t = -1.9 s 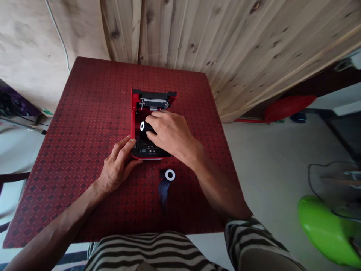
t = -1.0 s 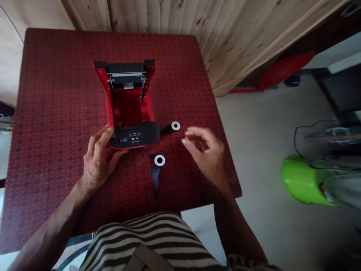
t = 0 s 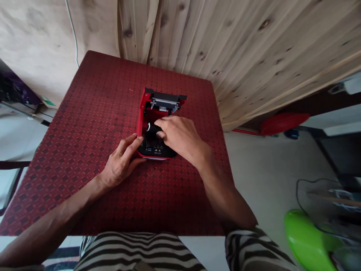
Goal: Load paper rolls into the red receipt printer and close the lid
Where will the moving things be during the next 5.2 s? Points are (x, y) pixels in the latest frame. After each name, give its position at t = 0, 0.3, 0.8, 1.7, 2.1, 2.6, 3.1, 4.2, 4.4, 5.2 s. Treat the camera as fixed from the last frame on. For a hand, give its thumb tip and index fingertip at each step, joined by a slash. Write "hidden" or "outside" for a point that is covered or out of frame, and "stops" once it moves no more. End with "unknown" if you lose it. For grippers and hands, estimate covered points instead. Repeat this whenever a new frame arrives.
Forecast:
black paper roll with white end: (152, 129) (154, 131) (157, 130) (157, 130) (157, 130) (157, 130) (157, 130) (157, 130) (155, 128) (205, 149)
left hand: (143, 158)/(143, 136) (143, 157)/(143, 136) (145, 130)/(134, 92) (153, 163)/(155, 131) (153, 160)/(157, 133) (143, 160)/(144, 139) (142, 157)/(145, 140) (146, 159)/(146, 138) (144, 158)/(147, 139) (143, 156)/(146, 138)
right hand: (162, 130)/(156, 131) (158, 130)/(155, 131) (157, 146)/(153, 140) (164, 145)/(157, 144) (166, 146)/(162, 143) (172, 160)/(172, 154) (164, 160)/(169, 154) (170, 130)/(159, 132) (157, 124)/(151, 127) (192, 157)/(199, 143)

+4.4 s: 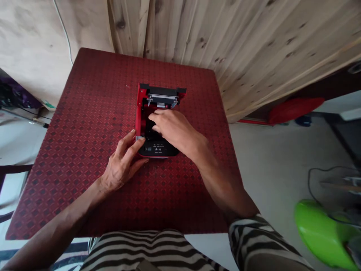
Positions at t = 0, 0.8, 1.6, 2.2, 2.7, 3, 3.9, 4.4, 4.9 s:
black paper roll with white end: (196, 144) (196, 144) (196, 144) (210, 140) (150, 127) (152, 129) (159, 129) stops
black paper roll with white end: (153, 126) (207, 147) (179, 176) stops
left hand: (144, 158)/(145, 139) (142, 157)/(144, 139) (144, 156)/(149, 139) (144, 157)/(145, 139) (142, 158)/(143, 139) (142, 158)/(143, 139) (151, 102)/(151, 81) (152, 162)/(155, 133) (154, 164)/(154, 134)
right hand: (155, 122)/(149, 126) (193, 157)/(201, 141) (196, 158)/(203, 149) (204, 146)/(193, 129) (161, 125)/(152, 127) (157, 126)/(151, 126) (164, 140)/(157, 145) (164, 144)/(156, 147) (164, 144)/(156, 147)

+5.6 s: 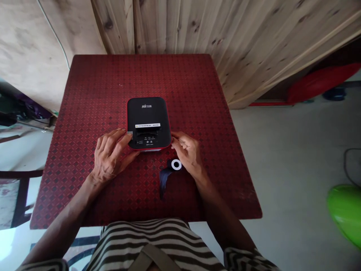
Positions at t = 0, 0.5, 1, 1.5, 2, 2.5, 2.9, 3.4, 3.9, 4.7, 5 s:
black paper roll with white end: (146, 123) (146, 123) (146, 123) (142, 120) (140, 119) (203, 126) (193, 144) stops
black paper roll with white end: (175, 165) (175, 165) (175, 165) (175, 165) (175, 165) (175, 165) (175, 165) (176, 163) (152, 124) (143, 120) (146, 125)
right hand: (170, 137)/(164, 136) (170, 138)/(164, 137) (175, 133)/(169, 131) (143, 115)/(139, 118) (145, 120)/(141, 119) (194, 135)/(199, 122) (188, 149)/(190, 140) (175, 169)/(173, 158) (160, 132)/(151, 122) (152, 122)/(145, 124) (152, 120)/(146, 125)

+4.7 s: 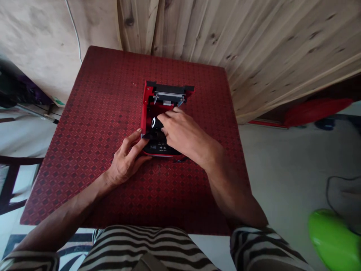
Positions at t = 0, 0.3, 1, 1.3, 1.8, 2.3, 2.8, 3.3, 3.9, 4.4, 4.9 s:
red receipt printer with black lid: (164, 123) (164, 123) (164, 123) (161, 123) (162, 127) (161, 126) (161, 129) (162, 129) (164, 132) stops
left hand: (149, 156)/(148, 137) (149, 156)/(148, 137) (148, 132)/(138, 94) (166, 97)/(165, 78) (160, 163)/(164, 130) (160, 158)/(164, 131) (151, 157)/(150, 138) (149, 155)/(150, 138) (151, 159)/(151, 141) stops
right hand: (167, 127)/(159, 127) (166, 124)/(158, 128) (162, 142)/(157, 141) (175, 145)/(163, 139) (172, 144)/(161, 142) (174, 146)/(163, 141) (180, 156)/(183, 139) (177, 158)/(181, 140) (175, 161)/(182, 144) (175, 162)/(182, 146) (174, 163)/(181, 147)

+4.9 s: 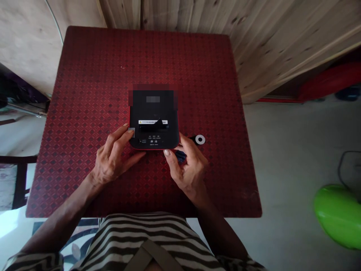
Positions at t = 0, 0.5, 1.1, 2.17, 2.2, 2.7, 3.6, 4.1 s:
red receipt printer with black lid: (153, 120) (154, 121) (153, 111) stops
black paper roll with white end: (199, 140) (199, 140) (199, 140) (199, 140) (199, 140) (199, 140) (173, 118) (149, 120)
black paper roll with white end: hidden hidden (148, 120) (199, 110) (197, 112) (191, 116) stops
right hand: (165, 151)/(172, 133) (166, 152)/(172, 134) (157, 115)/(149, 119) (194, 118)/(195, 109) (192, 119)/(193, 111) (191, 124)/(191, 111) (180, 126)/(167, 114) (155, 115)/(149, 115)

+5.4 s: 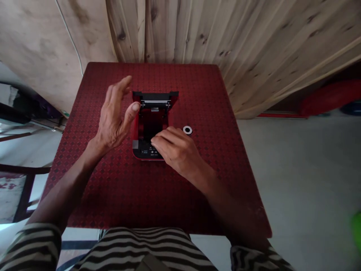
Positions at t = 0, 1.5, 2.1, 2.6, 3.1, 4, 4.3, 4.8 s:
red receipt printer with black lid: (153, 126) (154, 133) (155, 134) (155, 127) stops
black paper roll with white end: (151, 129) (151, 129) (151, 129) (151, 129) (151, 131) (171, 165) (178, 178) (177, 178)
left hand: (139, 109)/(132, 80) (145, 159)/(138, 142) (143, 158)/(139, 143) (143, 158)/(138, 143) (145, 160)/(138, 140) (145, 163)/(137, 141) (146, 160)/(138, 140) (145, 159)/(138, 139)
right hand: (155, 141)/(152, 147) (173, 162)/(171, 147) (171, 161)/(171, 147) (173, 159)/(175, 145) (151, 125)/(147, 129) unknown

